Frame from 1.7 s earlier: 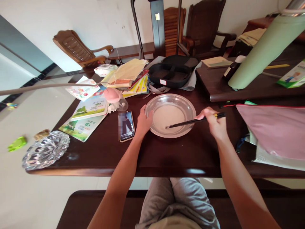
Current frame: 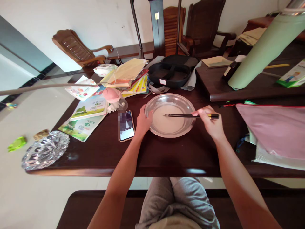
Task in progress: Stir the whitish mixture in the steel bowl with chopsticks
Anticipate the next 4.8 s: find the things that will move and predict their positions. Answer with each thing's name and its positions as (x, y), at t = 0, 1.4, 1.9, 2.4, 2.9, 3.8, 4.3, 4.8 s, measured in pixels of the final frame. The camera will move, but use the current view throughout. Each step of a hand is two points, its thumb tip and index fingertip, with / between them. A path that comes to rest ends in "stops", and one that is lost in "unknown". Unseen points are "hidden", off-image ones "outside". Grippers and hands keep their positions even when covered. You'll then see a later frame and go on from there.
right hand: (198, 110)/(193, 118) (195, 112)/(191, 118) (197, 111)/(192, 117) (195, 112)/(190, 118) stops

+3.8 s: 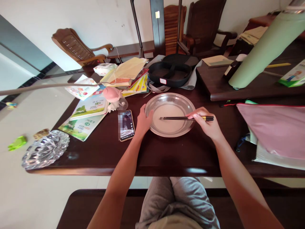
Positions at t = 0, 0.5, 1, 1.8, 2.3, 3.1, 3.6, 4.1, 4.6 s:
pair of black chopsticks: (187, 118) (189, 117) (189, 117) (191, 120) (191, 120) (204, 116) (203, 118) (200, 119) (197, 120)
right hand: (193, 114)/(189, 120) (193, 114)/(189, 119) (194, 113)/(190, 119) (198, 112)/(194, 121) (198, 111)/(194, 120) (213, 106)/(204, 116) (211, 106)/(205, 117) (207, 107)/(201, 118) (203, 110)/(197, 119)

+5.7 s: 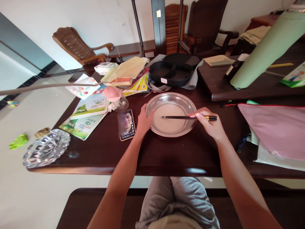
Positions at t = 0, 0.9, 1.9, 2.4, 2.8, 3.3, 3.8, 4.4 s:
pair of black chopsticks: (190, 118) (190, 119) (189, 119) (190, 118) (189, 119) (190, 117) (193, 116) (204, 117)
right hand: (195, 114)/(191, 119) (196, 114)/(192, 120) (195, 114)/(191, 119) (196, 113)/(191, 119) (196, 114)/(191, 120) (196, 113)/(192, 118) (198, 111)/(194, 117) (213, 106)/(203, 116)

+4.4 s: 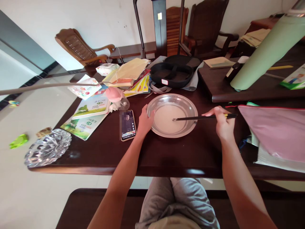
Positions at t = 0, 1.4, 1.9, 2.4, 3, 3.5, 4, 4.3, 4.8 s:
pair of black chopsticks: (204, 118) (201, 118) (202, 118) (201, 117) (201, 118) (204, 119) (204, 119) (190, 118) (192, 117)
right hand: (213, 107)/(204, 117) (208, 110)/(200, 118) (211, 109)/(202, 118) (209, 109)/(201, 118) (209, 109)/(201, 119) (213, 108)/(203, 118) (213, 108)/(203, 118) (196, 115)/(190, 119) (198, 114)/(192, 117)

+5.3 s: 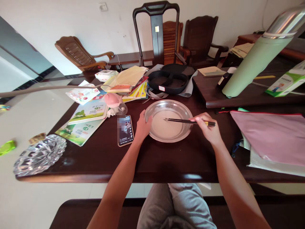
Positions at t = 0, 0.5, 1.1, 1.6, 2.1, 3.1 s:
pair of black chopsticks: (190, 122) (192, 122) (198, 125) (195, 126) (191, 126) (186, 124)
right hand: (196, 117)/(190, 122) (198, 116)/(193, 122) (206, 114)/(198, 124) (201, 115)/(196, 125) (197, 117)/(193, 125) (192, 119)/(187, 124)

